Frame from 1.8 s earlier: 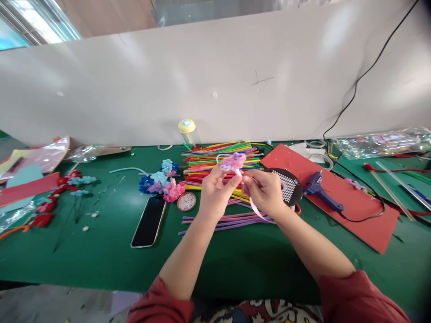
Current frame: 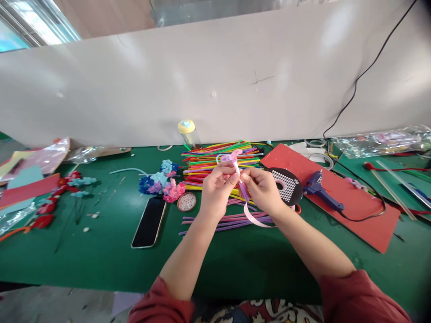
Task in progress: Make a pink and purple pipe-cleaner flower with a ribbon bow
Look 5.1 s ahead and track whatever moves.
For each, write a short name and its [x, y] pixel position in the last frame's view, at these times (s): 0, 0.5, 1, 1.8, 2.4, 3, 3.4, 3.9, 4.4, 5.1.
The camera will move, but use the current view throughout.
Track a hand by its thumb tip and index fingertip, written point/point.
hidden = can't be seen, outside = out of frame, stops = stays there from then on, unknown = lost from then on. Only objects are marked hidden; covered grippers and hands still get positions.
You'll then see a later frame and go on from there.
pink and purple pipe-cleaner flower: [233, 161] [220, 158] [234, 162] [229, 164] [235, 167] [231, 166] [227, 167] [232, 171] [232, 167] [223, 167]
light pink ribbon: [254, 220] [260, 223] [249, 229] [255, 225] [253, 222] [251, 223] [251, 225] [260, 243] [259, 239] [255, 227]
left hand: [242, 174]/[240, 173] [224, 168]/[224, 170] [231, 174]/[234, 176] [229, 174]/[230, 179] [229, 177]/[231, 180] [228, 177]/[230, 181] [230, 179]/[231, 184] [241, 183]/[238, 189] [241, 178]/[240, 181] [234, 175]/[234, 181]
right hand: [239, 173]/[244, 187] [244, 179]/[238, 169] [241, 187]/[235, 176] [232, 180]/[231, 180] [231, 184]/[232, 184] [228, 185]/[232, 184] [231, 179]/[235, 190] [238, 189]/[235, 199] [240, 185]/[238, 198] [238, 177]/[238, 193]

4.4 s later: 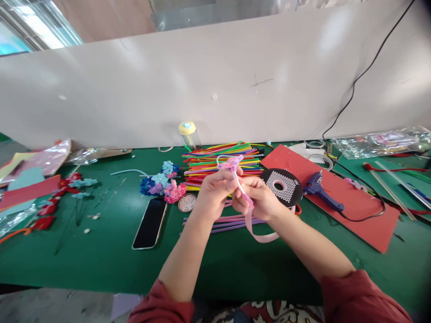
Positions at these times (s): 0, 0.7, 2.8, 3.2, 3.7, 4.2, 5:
pink and purple pipe-cleaner flower: [232, 168] [224, 168] [227, 175] [244, 174] [238, 200] stops
light pink ribbon: [260, 239] [256, 227] [264, 243] [263, 235] [291, 223] [291, 217] [289, 216]
left hand: [241, 179]/[241, 182] [234, 176]/[234, 182] [235, 184]/[231, 191] [253, 184]/[251, 186] [245, 207]/[242, 215] stops
right hand: [241, 186]/[238, 198] [238, 178]/[239, 194] [233, 194]/[233, 208] [250, 185]/[255, 202] [245, 217]/[245, 218] [250, 218]/[246, 217] [248, 213]/[246, 218]

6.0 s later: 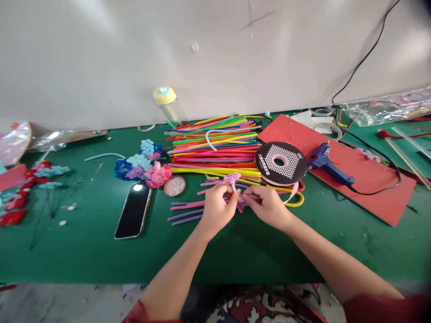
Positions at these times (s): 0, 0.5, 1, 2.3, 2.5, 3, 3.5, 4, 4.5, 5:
pink and purple pipe-cleaner flower: [232, 182] [233, 184] [233, 184] [236, 181] [235, 183] [237, 196] [237, 187] [241, 184] [236, 182] [234, 189]
light pink ribbon: [294, 193] [291, 193] [289, 195] [291, 194] [291, 194] [286, 197] [286, 198] [291, 193] [291, 195] [291, 204]
left hand: [240, 190]/[235, 201] [243, 192]/[238, 203] [245, 192]/[243, 201] [246, 192]/[243, 198] [244, 194]/[244, 202] [250, 213]/[246, 220] [247, 199]/[248, 206] [251, 198]/[246, 201] [246, 195]/[248, 200] [251, 206]/[244, 214]
right hand: [243, 197]/[245, 205] [240, 198]/[245, 207] [244, 198]/[244, 207] [243, 199]/[244, 207] [239, 202]/[246, 217] [254, 215]/[252, 234] [247, 206]/[245, 222] [245, 199]/[248, 209] [243, 198]/[246, 216] [250, 207]/[255, 228]

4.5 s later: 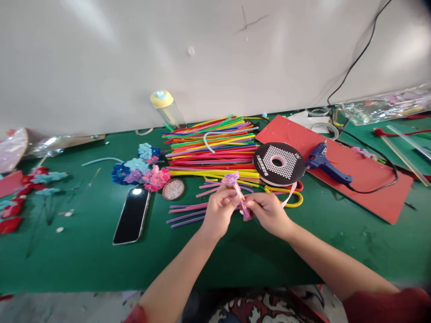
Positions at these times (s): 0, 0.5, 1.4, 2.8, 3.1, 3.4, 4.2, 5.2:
light pink ribbon: [290, 196] [289, 204] [288, 205] [288, 207] [289, 205] [290, 204] [291, 202] [275, 239]
left hand: [244, 196]/[246, 201] [249, 207]/[243, 216] [245, 194]/[240, 204] [247, 195]/[247, 200] [241, 194]/[240, 201] [236, 191]/[237, 200] stops
right hand: [241, 200]/[245, 217] [248, 208]/[254, 230] [241, 198]/[243, 213] [241, 198]/[248, 215] [237, 203]/[243, 207] [242, 203]/[239, 201] [245, 205]/[241, 204] [242, 199]/[247, 206]

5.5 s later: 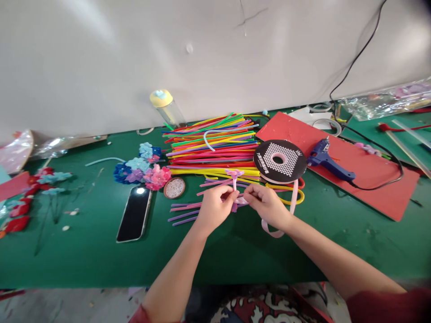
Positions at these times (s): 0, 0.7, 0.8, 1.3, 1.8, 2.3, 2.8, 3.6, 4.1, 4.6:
pink and purple pipe-cleaner flower: [234, 178] [228, 178] [229, 178] [232, 176] [226, 180] [224, 190] [226, 178] [226, 178] [229, 179] [231, 179]
light pink ribbon: [273, 234] [269, 231] [269, 231] [266, 230] [266, 232] [270, 236] [291, 208] [270, 236] stops
left hand: [239, 192]/[239, 200] [241, 189]/[238, 199] [241, 190]/[237, 200] [240, 187]/[244, 194] [245, 194]/[243, 199] [245, 206]/[246, 211] [244, 191]/[244, 196] [246, 194]/[241, 193] [246, 195]/[242, 192] [248, 201]/[241, 198]
right hand: [244, 195]/[247, 202] [240, 198]/[246, 206] [241, 199]/[246, 208] [240, 197]/[246, 209] [242, 199]/[246, 213] [246, 209]/[247, 224] [241, 197]/[243, 208] [241, 197]/[242, 213] [244, 202]/[247, 216] [246, 206]/[245, 222]

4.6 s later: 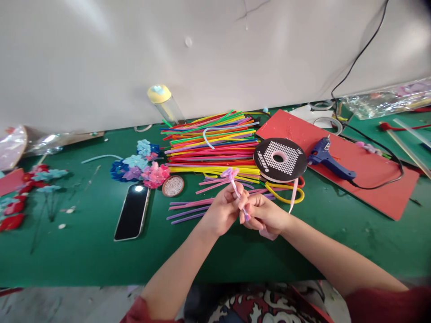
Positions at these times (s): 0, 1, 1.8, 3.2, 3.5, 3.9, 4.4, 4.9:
pink and purple pipe-cleaner flower: [231, 178] [244, 172] [242, 172] [240, 167] [242, 170] [238, 168] [228, 164] [211, 155]
light pink ribbon: [268, 235] [269, 230] [272, 224] [260, 207] [277, 210] [287, 199] [270, 203] [249, 187]
scissors with red and yellow handles: [284, 188] [284, 188] [284, 188] [279, 188] [290, 188] [304, 163] [299, 160] [274, 189]
left hand: [248, 200]/[241, 196] [252, 197]/[246, 197] [236, 189]/[235, 188] [235, 187]/[235, 189] [240, 189]/[242, 191] [244, 189]/[243, 195] [238, 183]/[238, 185] [221, 176]/[221, 178]
right hand: [246, 205]/[245, 221] [244, 193]/[250, 211] [247, 191]/[243, 193] [276, 196]/[272, 192] [289, 187]/[287, 192] [328, 167]/[325, 176] [319, 164]/[303, 165] [286, 214]/[273, 199]

